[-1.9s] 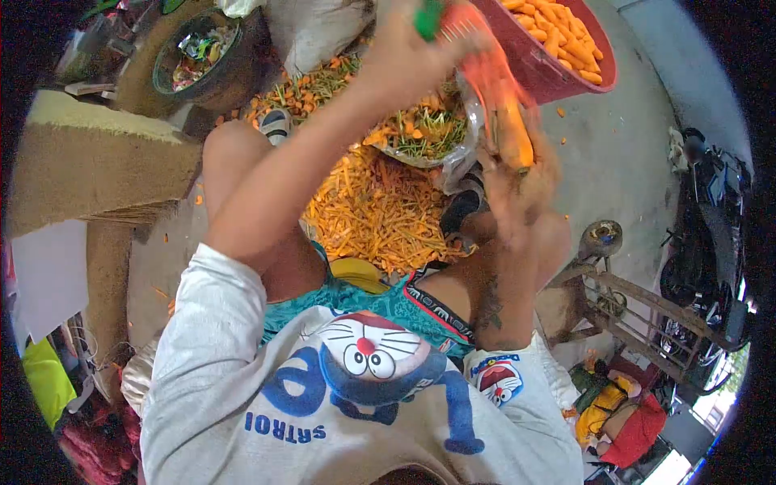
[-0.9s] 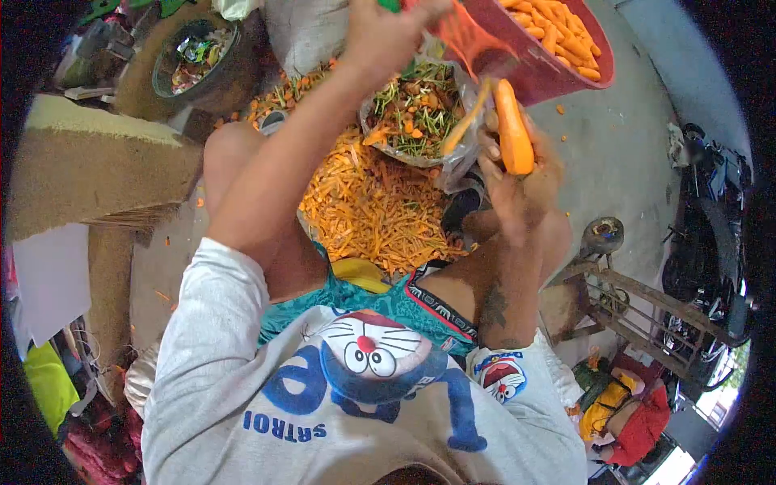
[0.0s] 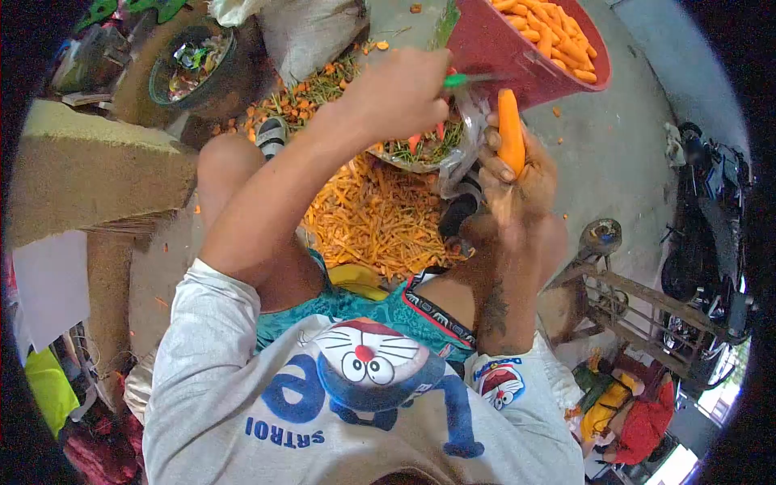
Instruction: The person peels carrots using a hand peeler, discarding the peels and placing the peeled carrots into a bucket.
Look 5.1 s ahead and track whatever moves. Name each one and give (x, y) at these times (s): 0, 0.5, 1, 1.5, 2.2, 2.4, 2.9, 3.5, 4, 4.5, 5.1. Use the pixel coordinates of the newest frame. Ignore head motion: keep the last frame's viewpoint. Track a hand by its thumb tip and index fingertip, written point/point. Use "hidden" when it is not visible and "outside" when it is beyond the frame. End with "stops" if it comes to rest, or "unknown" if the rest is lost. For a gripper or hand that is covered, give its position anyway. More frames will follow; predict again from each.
orange plastic peeler: (420, 137) (416, 140) (387, 144) (349, 90) (328, 79) (357, 88) (392, 78) (454, 66) (442, 28) (438, 27) (435, 27)
green-handled knife: (463, 79) (460, 81) (437, 87) (374, 22) (349, 5) (386, 22) (415, 33) (398, 3) (367, 0) outside (351, 6)
slender carrot: (510, 131) (529, 124) (508, 140) hidden hidden hidden hidden hidden hidden hidden hidden
long carrot: hidden hidden hidden hidden (417, 84) (457, 74) (465, 55) (476, 104) (497, 110) (501, 109) (495, 116)
left hand: (431, 95)/(439, 68) (434, 102)/(434, 85) (411, 108)/(409, 94) (353, 48)/(346, 39) (326, 34)/(322, 20) (359, 44)/(359, 28) (404, 58)/(391, 42) (459, 33)/(445, 31) outside outside outside
right hand: (528, 124)/(493, 108) (562, 114)/(512, 89) (506, 142)/(491, 132) (519, 37)/(494, 37) (425, 98)/(420, 98) (455, 70)/(450, 68) (499, 61)/(484, 54) (490, 72)/(460, 62) (527, 99)/(492, 81) (531, 104)/(489, 82) (525, 113)/(490, 90)

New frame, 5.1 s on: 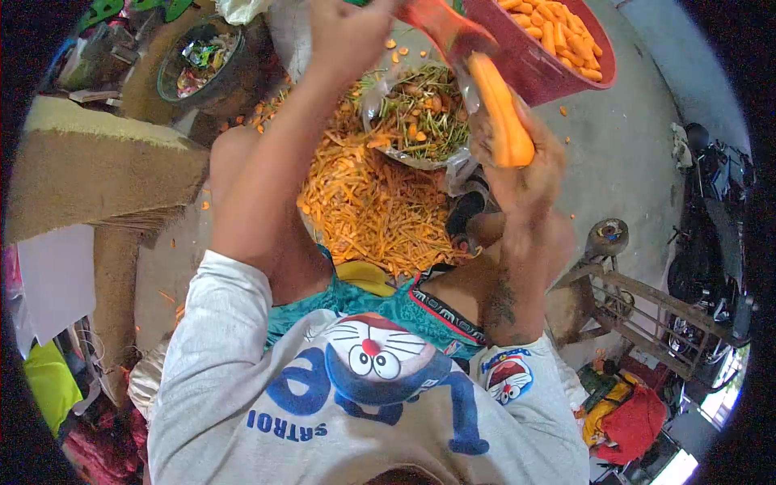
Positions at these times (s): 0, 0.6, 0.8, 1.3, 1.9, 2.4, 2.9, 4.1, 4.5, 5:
orange plastic peeler: (441, 23) (490, 100) (415, 6) (485, 91) (478, 75) (422, 128) (417, 136) (307, 51) (347, 58) (343, 56)
green-handled knife: (359, 2) (436, 50) outside (423, 39) (399, 21) (456, 67) (458, 77) outside (345, 2) (347, 4)
long carrot: (501, 112) (510, 129) (499, 109) (507, 127) (510, 130) (498, 104) (509, 115) hidden hidden hidden
left hand: outside (491, 78)/(474, 58) outside (469, 50)/(459, 42) (468, 37)/(456, 34) (436, 83)/(436, 63) (422, 90)/(430, 61) (300, 10)/outside (334, 23)/(330, 6) (334, 29)/(324, 11)
right hand: (530, 109)/(496, 86) (516, 101)/(490, 84) (527, 107)/(487, 87) (524, 93)/(483, 69) (532, 104)/(495, 85) (523, 102)/(484, 89) (513, 96)/(494, 94) (392, 100)/(407, 97) (411, 115)/(399, 120) (403, 106)/(427, 97)

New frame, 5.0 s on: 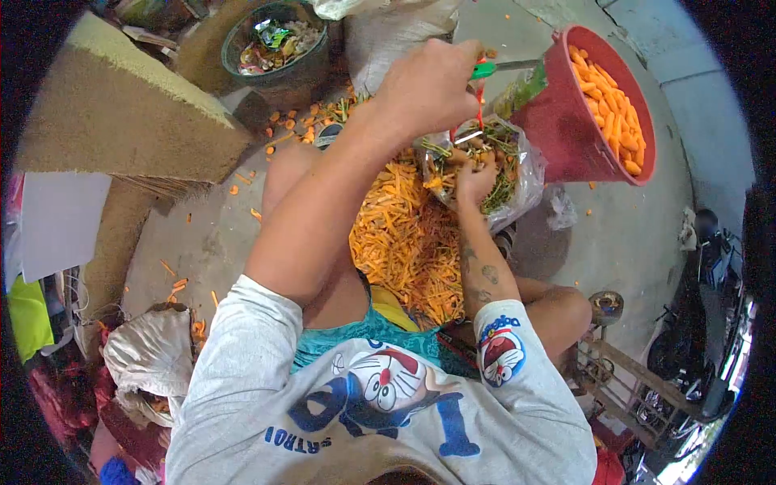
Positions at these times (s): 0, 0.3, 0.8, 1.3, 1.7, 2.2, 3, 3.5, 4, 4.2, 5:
orange plastic peeler: (470, 118) (472, 112) (513, 116) (554, 122) (571, 145) (570, 139) (597, 215) (562, 123) (578, 187) (562, 123) (573, 155)
green-handled knife: (491, 69) (483, 71) (535, 147) (517, 61) (544, 90) (536, 84) (573, 163) (516, 71) (551, 132) (513, 80) (533, 100)
thick tapered carrot: hidden hidden (541, 171) (586, 198) (577, 215) (585, 212) (586, 229) (585, 221) stops
left hand: (473, 89)/(466, 65) (464, 91)/(463, 64) (504, 156)/(506, 132) (554, 101)/(540, 99) (584, 129)/(574, 115) (576, 121)/(561, 116) (610, 203)/(600, 182) (568, 108)/(556, 101) (580, 149)/(564, 130) (561, 90)/(549, 87) (570, 134)/(563, 115)
right hand: (467, 157)/(490, 154) (453, 171)/(462, 154) (533, 173)/(535, 161) (604, 191)/(592, 171) (604, 204)/(592, 182) (604, 213)/(590, 194) (604, 208)/(595, 184) (613, 219)/(596, 194) (608, 215)/(589, 190) (612, 218)/(593, 191) (610, 223)/(592, 200)

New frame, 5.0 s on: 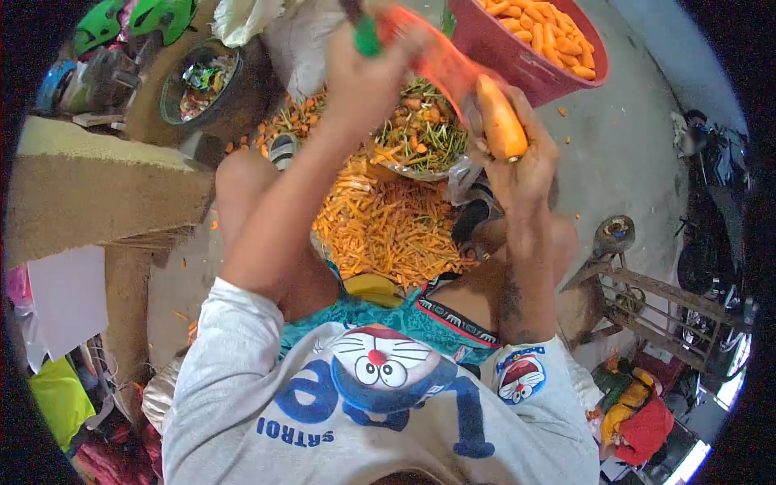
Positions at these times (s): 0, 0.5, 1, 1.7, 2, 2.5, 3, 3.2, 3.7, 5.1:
orange plastic peeler: (439, 58) (466, 86) (409, 34) (441, 145) (417, 139) (393, 131) (371, 125) (349, 92) (314, 84) (434, 65)
green-handled knife: (364, 30) (382, 46) (325, 22) (460, 103) (437, 82) (467, 109) (385, 61) (348, 31) (316, 23) (372, 22)
thick tapered carrot: (501, 119) (503, 140) (490, 128) (490, 125) (524, 112) (490, 113) (560, 30) (553, 10) hidden hidden
left hand: (419, 39)/(408, 27) (452, 63)/(440, 44) (393, 2)/(385, 10) (429, 115)/(432, 90) (418, 102)/(416, 82) (438, 121)/(434, 100) (373, 82)/(361, 78) (340, 52)/(332, 45) (303, 43)/(302, 35) (423, 39)/(421, 44)
right hand: (526, 112)/(489, 95) (519, 109)/(492, 92) (515, 109)/(484, 93) (501, 106)/(474, 104) (559, 99)/(519, 85) (503, 102)/(478, 102) (571, 44)/(549, 33) (470, 43)/(454, 47) (388, 108)/(399, 112) (528, 103)/(515, 79)

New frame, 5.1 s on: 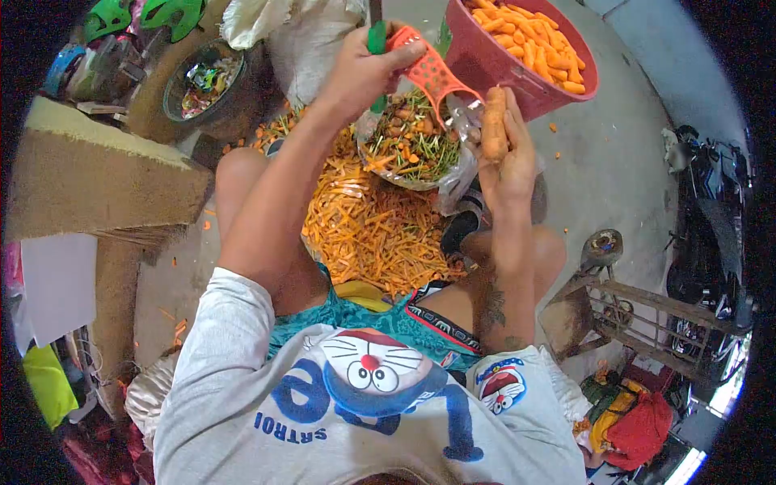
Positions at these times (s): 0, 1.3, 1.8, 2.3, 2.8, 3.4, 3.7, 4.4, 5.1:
orange plastic peeler: (430, 75) (439, 82) (415, 56) (466, 133) (409, 51) (454, 129) (420, 85) (410, 74) (377, 154)
green-handled knife: (376, 33) (379, 50) (344, 38) (417, 91) (336, 36) (395, 93) (361, 62) (336, 48) (409, 101)
long slim carrot: (493, 125) (483, 148) (473, 133) (488, 161) (471, 137) (484, 155) (472, 128) (471, 127) (462, 132)
left hand: (422, 51)/(419, 56) (444, 75)/(431, 59) (401, 37)/(389, 31) (453, 91)/(439, 77) (401, 33)/(389, 31) (452, 102)/(439, 86) (419, 71)/(405, 63) (406, 58)/(390, 52) (387, 123)/(387, 113)
right hand: (515, 113)/(505, 91) (504, 125)/(475, 110) (496, 124)/(462, 118) (500, 117)/(469, 104) (495, 122)/(462, 108) (494, 119)/(466, 106) (493, 129)/(452, 108) (495, 125)/(457, 111) (484, 122)/(444, 117)

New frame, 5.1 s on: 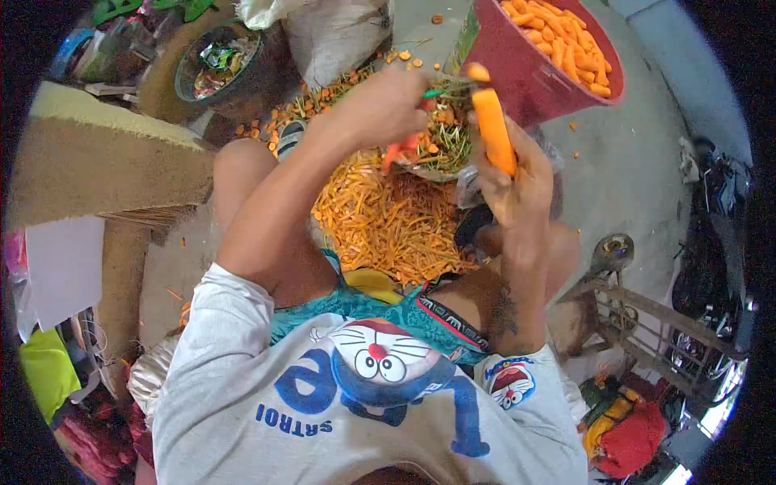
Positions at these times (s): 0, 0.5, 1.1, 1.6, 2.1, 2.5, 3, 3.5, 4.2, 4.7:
orange plastic peeler: (403, 145) (424, 64) (419, 88) (404, 138) (351, 94) (327, 85) (323, 83) (374, 51) (396, 9) (468, 87)
green-handled knife: (439, 92) (358, 21) (402, 48) (429, 79) (360, 29) (338, 20) (331, 20) (354, 12) outside (410, 56)
long slim carrot: (495, 131) (496, 145) (502, 137) (510, 127) hidden hidden hidden hidden hidden hidden
medium carrot: hidden hidden hidden hidden hidden hidden hidden (446, 91) (493, 105) (498, 113)
left hand: (415, 114)/(414, 103) (410, 28)/(404, 30) (415, 56)/(407, 43) (410, 98)/(402, 88) (350, 50)/(343, 41) (327, 40)/(318, 34) (322, 40)/(317, 33) (372, 30)/(358, 15) (399, 6)/(391, 2) (464, 66)/(454, 51)
right hand: (517, 123)/(476, 114) (514, 114)/(479, 108) (524, 112)/(489, 110) (512, 112)/(501, 112) (452, 72)/(439, 73) (388, 129)/(396, 114) (398, 116)/(408, 107) (466, 80)/(438, 79) (516, 87)/(486, 64) (514, 92)/(490, 73)

